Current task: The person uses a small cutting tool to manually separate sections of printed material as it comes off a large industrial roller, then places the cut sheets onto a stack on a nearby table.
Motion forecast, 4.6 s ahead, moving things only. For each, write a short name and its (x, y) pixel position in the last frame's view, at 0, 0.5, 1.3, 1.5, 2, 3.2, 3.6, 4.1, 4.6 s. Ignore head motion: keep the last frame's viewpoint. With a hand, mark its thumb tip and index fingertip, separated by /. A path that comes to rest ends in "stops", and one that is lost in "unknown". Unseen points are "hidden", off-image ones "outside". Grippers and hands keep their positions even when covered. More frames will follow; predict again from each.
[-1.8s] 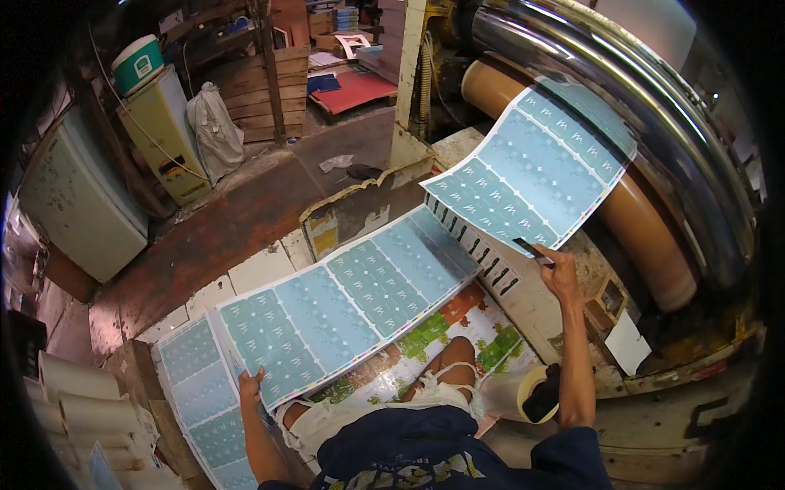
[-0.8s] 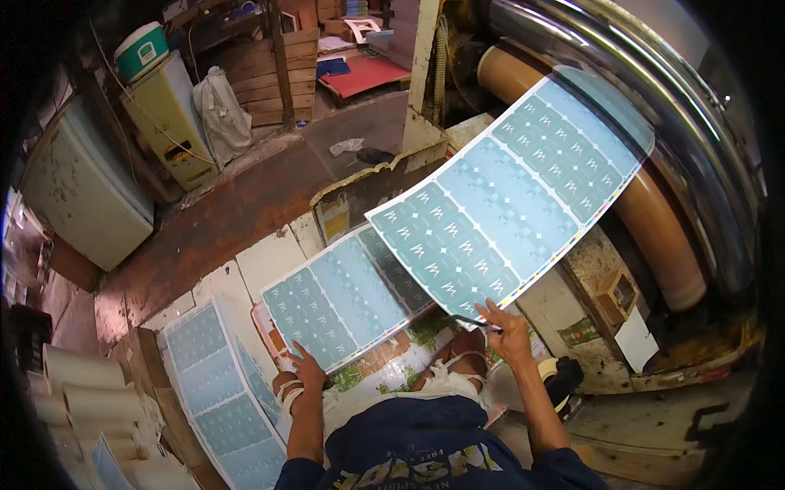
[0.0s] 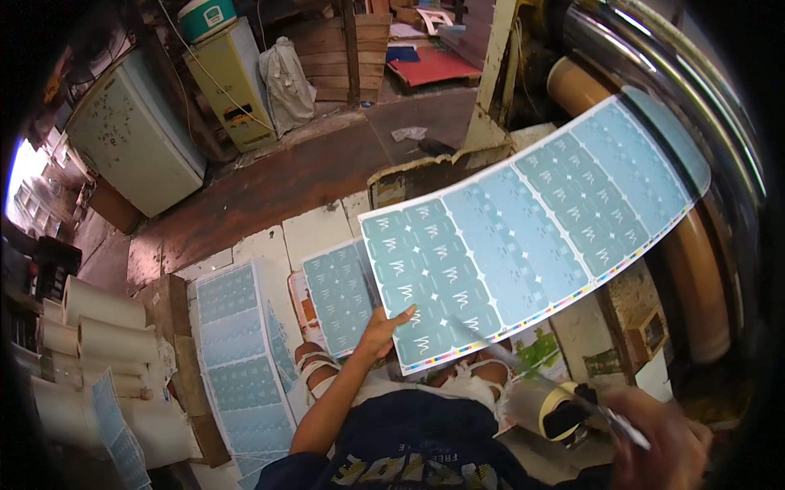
purple-handled knife: (570, 394) (594, 349) (683, 266) (733, 231) (636, 267) (596, 260) (581, 264) (567, 296) (489, 337)
long teal and blue printed sheet: (546, 227) (528, 225) (503, 237) (509, 242) (448, 272) (395, 311) (420, 276) (439, 261) (400, 281)
short teal and blue printed sheet: hidden (660, 125) (660, 125) (660, 125) (660, 125) (602, 179) (568, 197) (552, 205) (528, 231)
left hand: (413, 309)/(415, 302) (385, 321)/(380, 313) (369, 336)/(361, 327) (363, 333)/(354, 319) (320, 350)/(314, 338) (273, 374)/(269, 366) (335, 333)/(327, 328) (358, 297)/(347, 291) (465, 288)/(473, 291)
right hand: (623, 424)/(643, 358) (695, 365)/(695, 317) (716, 295)/(719, 264) (737, 255)/(736, 228) (642, 259)/(634, 265) (604, 276)/(603, 255) (585, 272)/(582, 254) (570, 304)/(567, 286) (500, 342)/(493, 328)

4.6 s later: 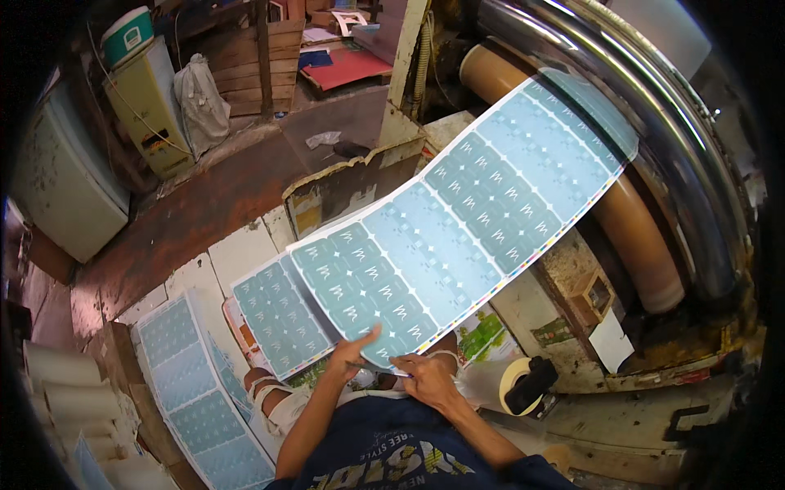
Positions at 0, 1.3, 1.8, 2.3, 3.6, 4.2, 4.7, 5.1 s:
purple-handled knife: (395, 371) (473, 361) (521, 301) hidden (474, 320) (461, 352) (447, 332) (622, 184)
short teal and blue printed sheet: (399, 276) (327, 334) (317, 331) hidden (87, 455) stops
short teal and blue printed sheet: (521, 178) (521, 178) (501, 225) (429, 285) (310, 324) hidden hidden hidden
long teal and blue printed sheet: hidden (576, 124) (576, 124) hidden (516, 179) (560, 145) (552, 153) (517, 177)
left hand: (361, 323)/(373, 320) (273, 402)/(264, 387) (269, 409)/(251, 391) unknown
right hand: (407, 375)/(397, 360) (473, 353)/(466, 355) (522, 310)/(524, 283) (457, 364)/(452, 352) (493, 327)/(483, 296) (481, 354)/(472, 312) (475, 342)/(456, 321) (627, 175)/(621, 175)

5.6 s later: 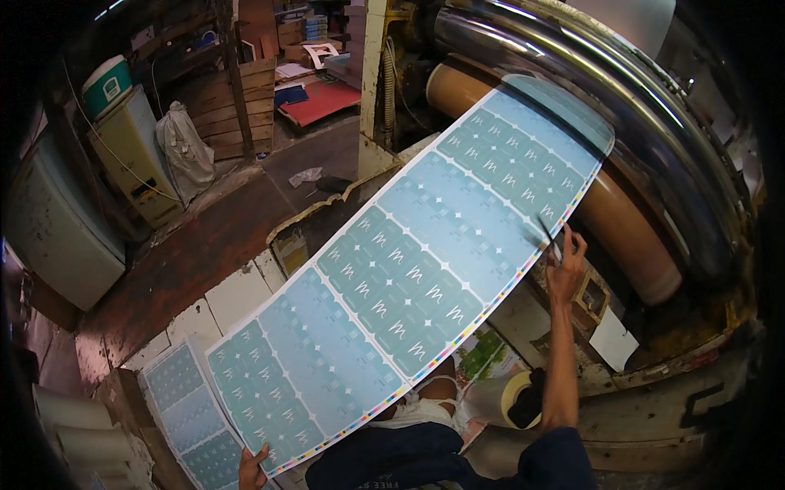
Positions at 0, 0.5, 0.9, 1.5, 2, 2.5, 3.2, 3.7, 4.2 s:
purple-handled knife: (551, 240) (546, 226) (540, 231) (526, 274) (498, 297) (442, 330) (551, 239) (619, 182) (601, 171)
long teal and blue printed sheet: (362, 318) (342, 327) (349, 314) (380, 284) (352, 306) (419, 239) stops
long teal and blue printed sheet: (521, 159) (532, 160) (528, 163) (532, 172) (533, 172) (517, 173) (501, 201) (486, 216) (462, 234)
left hand: (266, 448)/(260, 436) (247, 448)/(239, 444) (275, 421)/(266, 413) (323, 385)/(278, 358) (319, 397)/(285, 365) (402, 288)/(414, 284) (406, 329)/(390, 321) (381, 346)/(364, 336) (372, 369)/(354, 361)
right hand: (558, 253)/(567, 228) (562, 244)/(547, 223) (555, 247)/(542, 227) (539, 294)/(527, 264) (511, 314)/(498, 279) (476, 345)/(460, 309) (552, 255)/(547, 238) (622, 168)/(614, 171) (598, 182)/(603, 177)

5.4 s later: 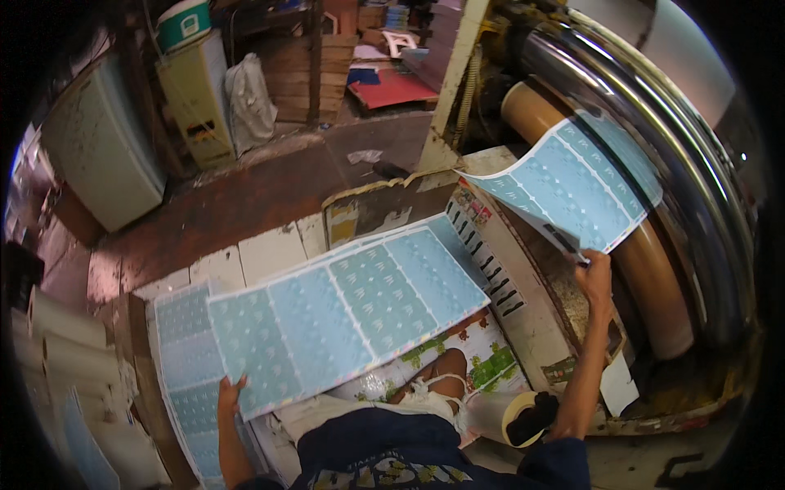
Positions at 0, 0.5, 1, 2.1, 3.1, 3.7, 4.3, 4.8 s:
purple-handled knife: (568, 246) (334, 374) (245, 413) (259, 414) (479, 381) (449, 352) (433, 361) (421, 375)
long teal and blue printed sheet: (343, 318) (248, 350) (195, 369) (190, 353) (190, 353) hidden hidden hidden
long teal and blue printed sheet: (570, 186) (298, 323) (206, 379) (277, 337) (285, 363) (286, 361) (273, 349) (293, 344)
long teal and blue printed sheet: hidden hidden hidden hidden (468, 258) (485, 264) (479, 272) (493, 278)
left hand: (245, 376)/(240, 369) (211, 371)/(204, 363) (194, 398)/(180, 380) (253, 387)/(260, 380) (218, 403)/(220, 396) (211, 407)/(210, 402) (215, 383)/(212, 375) (248, 376)/(219, 353)
right hand: (580, 260)/(579, 245) (344, 388)/(337, 370) (246, 419)/(246, 408) (267, 410)/(275, 405) (450, 379)/(464, 379) (465, 371)/(455, 347) (438, 378)/(441, 356) (425, 391)/(430, 368)

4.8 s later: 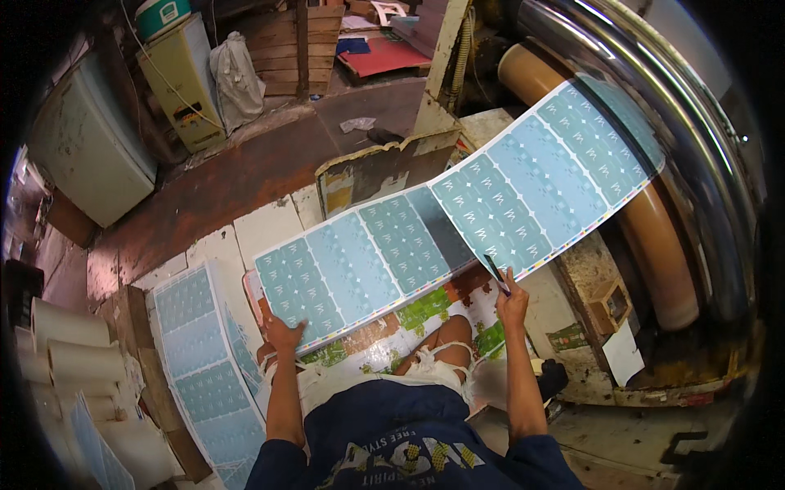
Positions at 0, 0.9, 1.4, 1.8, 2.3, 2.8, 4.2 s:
purple-handled knife: (498, 276) (441, 310) (441, 331) (613, 213) (624, 212) (623, 183) (513, 247)
long teal and blue printed sheet: (374, 257) (340, 263) (340, 263) (340, 263) (340, 263) (340, 263) hidden
long teal and blue printed sheet: (552, 178) (530, 175) (523, 189) (506, 203) (458, 222) (422, 232) (370, 249)
long teal and blue printed sheet: hidden hidden hidden (648, 97) (648, 97) (648, 97) (541, 160)
left hand: (305, 318)/(267, 298) (379, 311)/(355, 299) (421, 301)/(419, 295) (405, 310)/(404, 313) (325, 329)/(330, 323) (289, 332)/(292, 328) (295, 305)/(275, 292)
right hand: (504, 291)/(506, 267) (463, 319)/(453, 298) (450, 345)/(445, 328) (616, 206)/(607, 205) (631, 200)/(622, 202) (623, 196)/(634, 166) (530, 260)/(524, 248)

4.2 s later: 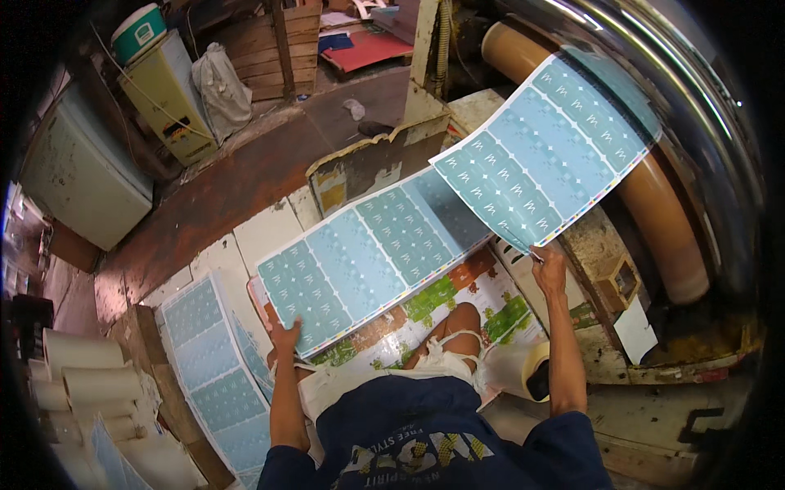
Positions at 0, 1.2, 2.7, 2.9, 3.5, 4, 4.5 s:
purple-handled knife: (521, 246) hidden (413, 336) (580, 261) (573, 250) (564, 226) (537, 239)
long teal and blue printed sheet: (374, 255) (174, 401) stops
long teal and blue printed sheet: (546, 153) (392, 301) (399, 264) (393, 267) (382, 281) (369, 291) (355, 293)
long teal and blue printed sheet: hidden hidden (567, 132) (567, 132) (567, 132) (559, 145) (558, 153)
right hand: (539, 259)/(533, 246) (387, 390)/(388, 377) (419, 356)/(422, 348) (592, 247)/(574, 249) (561, 252)/(564, 256) (569, 234)/(566, 219) (552, 252)/(545, 240)

